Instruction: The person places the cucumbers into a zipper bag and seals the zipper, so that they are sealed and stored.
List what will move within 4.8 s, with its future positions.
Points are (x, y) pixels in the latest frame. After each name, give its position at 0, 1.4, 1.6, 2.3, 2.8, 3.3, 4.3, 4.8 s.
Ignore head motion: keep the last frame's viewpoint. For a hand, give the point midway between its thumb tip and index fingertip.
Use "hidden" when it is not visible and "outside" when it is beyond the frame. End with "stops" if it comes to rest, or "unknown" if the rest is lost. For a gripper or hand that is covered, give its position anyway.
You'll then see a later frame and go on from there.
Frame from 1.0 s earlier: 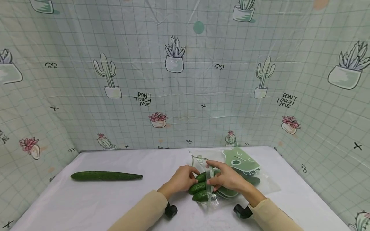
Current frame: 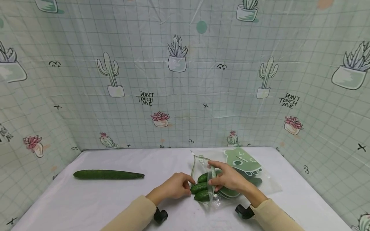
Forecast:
long green cucumber: (206, 185) (214, 184) stops
long green cucumber: (209, 194) (209, 194) (209, 194) (215, 193) (217, 192) stops
left hand: (194, 188) (206, 185) (205, 186) (202, 193) (205, 192) (206, 193) (152, 176) (125, 173)

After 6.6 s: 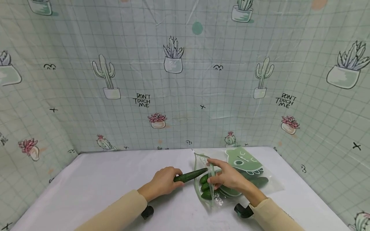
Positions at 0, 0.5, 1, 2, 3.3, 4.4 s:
long green cucumber: (173, 180) (176, 177) (181, 177) (186, 178) (212, 170) (213, 169)
left hand: (185, 180) (189, 176) (195, 176) (165, 186) (195, 171) (194, 169)

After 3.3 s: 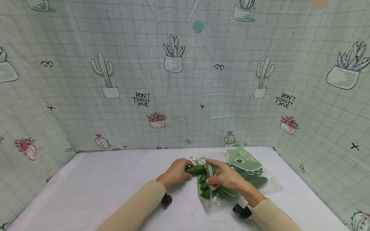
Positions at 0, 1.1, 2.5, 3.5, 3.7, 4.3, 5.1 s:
long green cucumber: (212, 169) (213, 168) (219, 169) (220, 168) (220, 168) (220, 168) hidden
left hand: (194, 171) (194, 168) (202, 172) (198, 164) (197, 163) (195, 158) (196, 154)
right hand: (207, 169) (207, 169) (207, 168) (207, 168) (207, 168) (205, 170) (203, 150)

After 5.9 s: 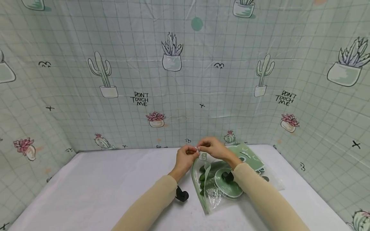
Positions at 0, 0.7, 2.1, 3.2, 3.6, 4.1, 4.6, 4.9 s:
left hand: (199, 151) (200, 158) (201, 193) (201, 194) (202, 190) (202, 185) stops
right hand: (199, 147) (200, 146) (199, 144) (199, 146) (200, 144) (204, 141) stops

